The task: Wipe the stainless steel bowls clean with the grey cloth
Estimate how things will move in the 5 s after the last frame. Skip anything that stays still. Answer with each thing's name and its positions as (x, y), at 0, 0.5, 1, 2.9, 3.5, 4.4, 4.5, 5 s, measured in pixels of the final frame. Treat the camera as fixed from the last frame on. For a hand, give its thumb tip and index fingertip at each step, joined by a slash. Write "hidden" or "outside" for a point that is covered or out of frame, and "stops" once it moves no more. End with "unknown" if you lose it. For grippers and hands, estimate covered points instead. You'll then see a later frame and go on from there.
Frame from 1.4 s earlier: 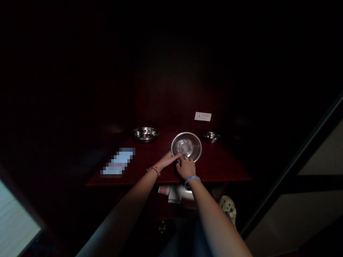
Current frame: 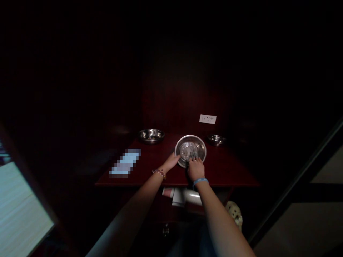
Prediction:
grey cloth: (192, 158) (184, 162) (183, 163) (185, 165) (188, 160) (185, 157) (189, 153) (196, 153)
left hand: (181, 156)/(183, 152) (180, 155)/(182, 151) (180, 155)/(182, 151) (182, 156)/(175, 148) (185, 151)/(185, 148) (179, 149)/(181, 147) (178, 149)/(180, 149) (178, 151)/(180, 154)
right hand: (191, 165)/(191, 160) (186, 166)/(184, 161) (181, 175)/(181, 160) (186, 170)/(182, 160) (189, 165)/(185, 156) (193, 167)/(183, 155) (196, 165)/(188, 151) (196, 161)/(191, 153)

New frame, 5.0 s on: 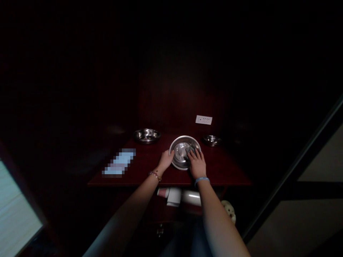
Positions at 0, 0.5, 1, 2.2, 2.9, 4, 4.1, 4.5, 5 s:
grey cloth: (191, 153) (187, 161) (180, 163) (194, 154) (186, 163) (186, 161) (187, 161) (191, 158) (192, 155)
left hand: (174, 151)/(176, 154) (176, 152)/(176, 145) (178, 156)/(180, 156) (178, 156)/(180, 150) (178, 155)/(179, 151) (178, 152)/(180, 152) (178, 153)/(180, 152) (179, 156)/(179, 151) (180, 156)/(180, 151)
right hand: (192, 161)/(187, 153) (186, 167)/(184, 162) (180, 168)/(177, 160) (194, 162)/(192, 154) (185, 169)/(185, 168) (191, 158)/(188, 159) unknown

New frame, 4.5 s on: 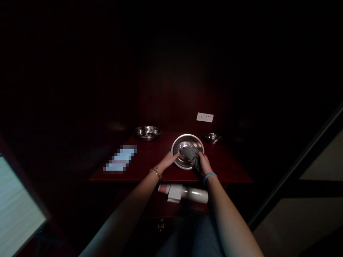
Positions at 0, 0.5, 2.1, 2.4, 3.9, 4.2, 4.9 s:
large stainless steel bowl: (188, 151) (188, 151) (188, 143) (187, 146) (188, 149) stops
grey cloth: (192, 156) (193, 153) (197, 151) (199, 151) (187, 161) (182, 161) (192, 154)
right hand: (196, 152)/(194, 152) (192, 152)/(193, 150) (198, 151)/(198, 150) (198, 152)/(199, 151) (189, 167)/(184, 159) (184, 166)/(180, 158) unknown

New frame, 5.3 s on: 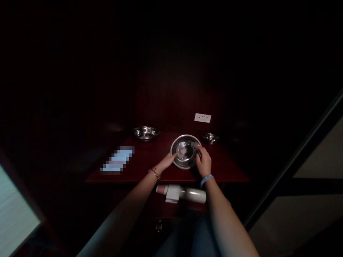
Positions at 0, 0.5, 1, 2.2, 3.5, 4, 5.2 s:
grey cloth: (196, 150) (190, 156) hidden (179, 163) (193, 152) (193, 153) (190, 157)
right hand: (198, 155)/(194, 147) (189, 162)/(186, 158) unknown

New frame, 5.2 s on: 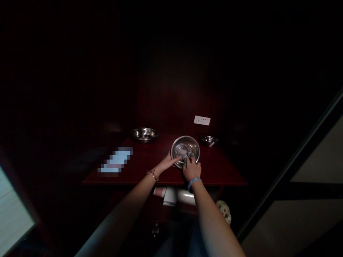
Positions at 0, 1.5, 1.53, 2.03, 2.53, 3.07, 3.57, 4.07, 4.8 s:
grey cloth: (189, 159) (178, 163) (178, 164) (179, 164) (192, 154) (185, 160) (184, 163) (188, 156) (183, 164)
right hand: (185, 166)/(187, 157) (178, 164)/(176, 158) (177, 165)/(175, 158) (182, 171)/(177, 160) (192, 159)/(189, 154) (185, 167)/(183, 164) (187, 164)/(182, 161) (192, 161)/(188, 153) (183, 168)/(180, 163)

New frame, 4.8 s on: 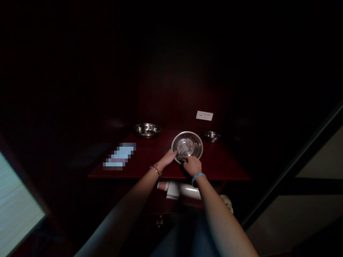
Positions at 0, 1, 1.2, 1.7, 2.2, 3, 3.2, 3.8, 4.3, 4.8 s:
grey cloth: (186, 159) (195, 148) (196, 146) (191, 150) (195, 148) (190, 156) (190, 156) (186, 159) (181, 162) (181, 162)
left hand: (178, 150)/(180, 147) (179, 150)/(180, 147) (179, 150)/(180, 147) (179, 151)/(180, 147) (179, 151)/(180, 146) (180, 149)/(179, 144) (182, 150)/(180, 145) (185, 155)/(179, 146) (183, 153)/(180, 146) (181, 150)/(179, 144)

